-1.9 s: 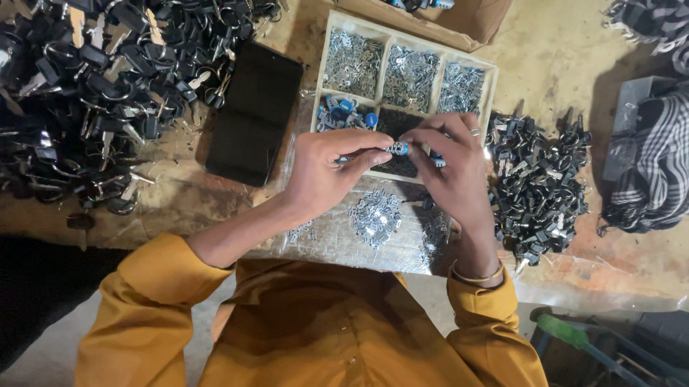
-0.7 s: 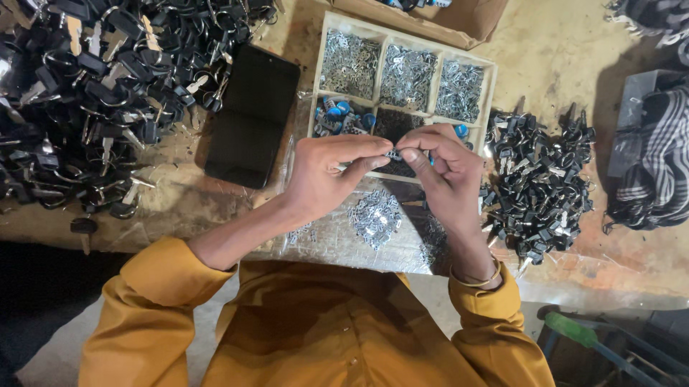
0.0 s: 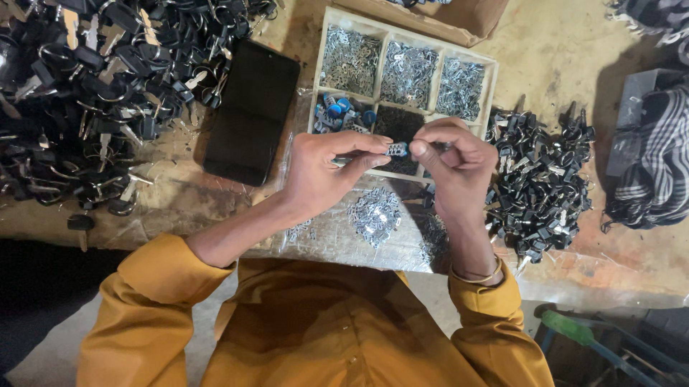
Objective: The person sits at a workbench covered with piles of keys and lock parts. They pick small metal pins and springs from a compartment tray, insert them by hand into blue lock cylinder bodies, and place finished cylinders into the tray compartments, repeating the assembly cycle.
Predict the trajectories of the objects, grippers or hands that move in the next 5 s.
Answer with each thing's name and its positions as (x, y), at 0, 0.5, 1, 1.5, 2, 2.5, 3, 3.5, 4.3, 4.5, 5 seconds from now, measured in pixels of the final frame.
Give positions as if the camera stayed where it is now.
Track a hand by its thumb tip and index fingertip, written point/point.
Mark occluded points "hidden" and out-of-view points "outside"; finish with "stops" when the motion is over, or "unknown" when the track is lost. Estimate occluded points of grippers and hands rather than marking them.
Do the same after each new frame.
blue-capped lock cylinder: (397, 149) (392, 152) (395, 146) (393, 147) (393, 148) (373, 207) (342, 278) (344, 275) (325, 273) (299, 271) (317, 273)
left hand: (380, 158)/(384, 146) (379, 156)/(383, 145) (379, 154)/(382, 142) (374, 153)/(380, 142) (379, 157)/(381, 144) (361, 213)/(360, 199) (334, 288)/(332, 271) (339, 282)/(336, 268) (317, 282)/(317, 272) (295, 282)/(291, 269) (314, 281)/(310, 269)
right hand: (410, 147)/(417, 137) (402, 155)/(397, 142) (407, 151)/(403, 138) (406, 149)/(405, 138) (437, 185)/(441, 175) (399, 264)/(410, 252) (385, 285)/(406, 262) (375, 292)/(377, 288) (336, 285)/(333, 276) (323, 291)/(315, 273) (341, 280)/(338, 274)

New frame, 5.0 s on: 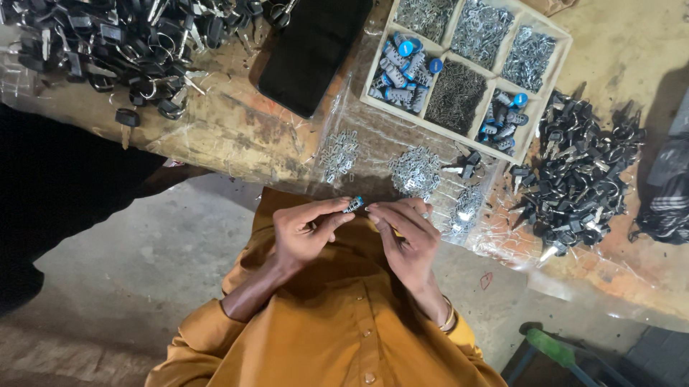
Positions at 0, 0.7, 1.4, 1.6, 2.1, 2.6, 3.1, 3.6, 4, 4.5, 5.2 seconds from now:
blue-capped lock cylinder: (353, 204) (338, 203) (378, 212) (379, 214) (382, 217) (375, 213) (376, 213) (384, 214) (384, 215) (400, 234) (388, 216)
left hand: (348, 212)/(348, 198) (332, 207)/(332, 194) (372, 221)/(374, 204) (374, 221)/(374, 207) (369, 225)/(380, 218) (367, 219)/(368, 207) (370, 219)/(369, 206) (377, 221)/(376, 207) (374, 220)/(376, 208) (389, 237)/(394, 228) (381, 223)/(381, 206)
right hand: (375, 217)/(375, 209) (350, 214)/(352, 188) (393, 220)/(393, 204) (390, 223)/(402, 203) (386, 233)/(390, 224) (384, 230)/(403, 205) (402, 232)/(404, 224) (408, 220)/(414, 213) (392, 228)/(402, 204) (411, 239)/(416, 227) (421, 242)/(429, 227)

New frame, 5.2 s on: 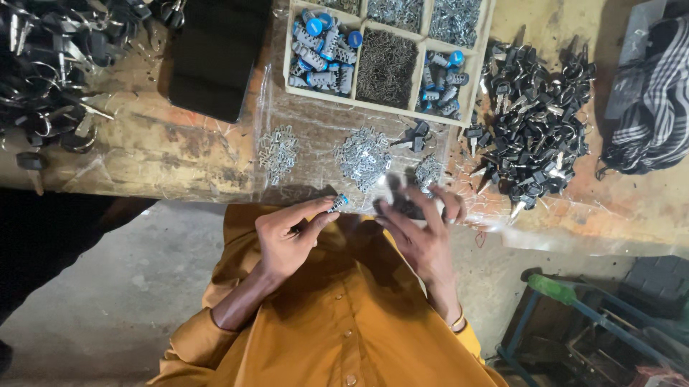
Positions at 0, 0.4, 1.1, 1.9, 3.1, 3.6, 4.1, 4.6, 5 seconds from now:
blue-capped lock cylinder: (338, 203) (337, 204) (344, 206) (338, 202) (337, 226) (337, 214) (336, 220) (335, 232) (334, 231)
black-headed key set: (416, 135) (416, 135) (416, 135) (416, 135) (416, 135) (434, 162) (373, 217) (359, 229) (354, 229)
left hand: (333, 212)/(329, 195) (333, 210)/(330, 197) (331, 216)/(337, 206) (333, 209)/(330, 194) (339, 231)/(337, 218) (328, 216)/(332, 203) (329, 218)/(294, 211) (332, 232)/(308, 227) (330, 231)/(298, 228)
right hand: (381, 222)/(384, 205) (362, 216)/(362, 210) (349, 222)/(357, 209) (362, 219)/(365, 210) (387, 181)/(395, 168) (428, 168)/(443, 159) (371, 228)/(373, 217) (358, 238)/(358, 230) (355, 238)/(351, 232)

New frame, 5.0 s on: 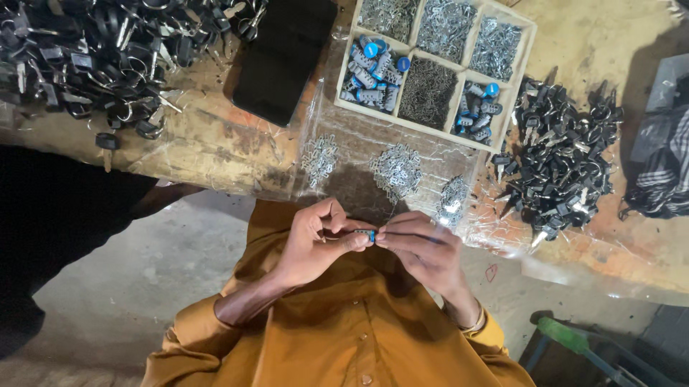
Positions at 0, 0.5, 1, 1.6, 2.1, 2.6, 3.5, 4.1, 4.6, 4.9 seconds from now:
blue-capped lock cylinder: (366, 236) (405, 257) hidden hidden hidden hidden hidden hidden hidden hidden
black-headed key set: (383, 238) (426, 249) hidden hidden hidden hidden hidden hidden hidden hidden
black smartphone: (283, 59) (283, 59) (283, 59) (292, 37) (290, 34) (291, 36) (292, 39) (292, 33) stops
black-headed key set: hidden hidden hidden hidden (555, 197) (462, 171) (448, 150) stops
blue-capped lock cylinder: hidden hidden hidden hidden hidden hidden hidden hidden (470, 92) (442, 98)
left hand: (361, 236)/(333, 230) (355, 239)/(336, 228) (357, 242)/(351, 231) (309, 85)/(282, 27) (323, 55)/outside (322, 70)/outside (326, 53)/outside (332, 47)/outside (415, 108)/(434, 58) (432, 107)/(446, 89)
right hand: (385, 245)/(383, 238) (447, 255)/(425, 244) (554, 106)/(562, 93) (534, 176)/(541, 171) (570, 191)/(569, 194) (455, 171)/(469, 159) (473, 120)/(483, 105) (466, 111)/(478, 95) (467, 103)/(478, 82) (442, 110)/(459, 82)

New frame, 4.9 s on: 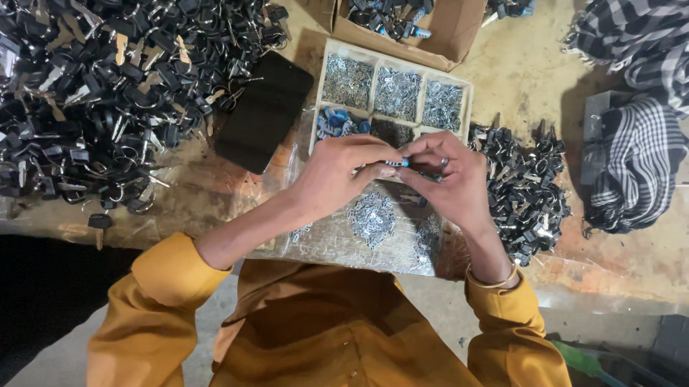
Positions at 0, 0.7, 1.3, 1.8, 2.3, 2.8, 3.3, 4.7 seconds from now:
blue-capped lock cylinder: (397, 162) (387, 134) (381, 139) (387, 133) (390, 136) (383, 143) (387, 140) (390, 139)
left hand: (390, 171)/(398, 156) (378, 147)/(380, 127) (380, 148)/(378, 131) (378, 145)/(378, 129) (380, 150)/(380, 133) stops
right hand: (400, 171)/(410, 147) (400, 136)/(409, 131) (393, 141)/(389, 132) (396, 144)/(400, 133) (405, 138)/(407, 131) (394, 143)/(392, 135) (393, 153)/(398, 140) (410, 136)/(412, 128)

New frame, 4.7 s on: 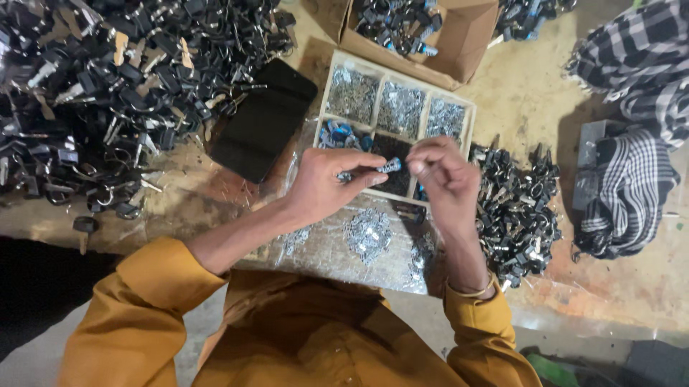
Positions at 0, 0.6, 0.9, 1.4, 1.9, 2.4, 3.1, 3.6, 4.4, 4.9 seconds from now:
right hand: (410, 164)/(412, 156) (389, 170)/(388, 161) (404, 165)/(407, 156) (393, 167)/(390, 160) (396, 167)/(391, 156) (400, 163)/(401, 154) (397, 168)/(396, 157) (404, 167)/(400, 159) (392, 173)/(387, 161) (419, 227)/(425, 217)

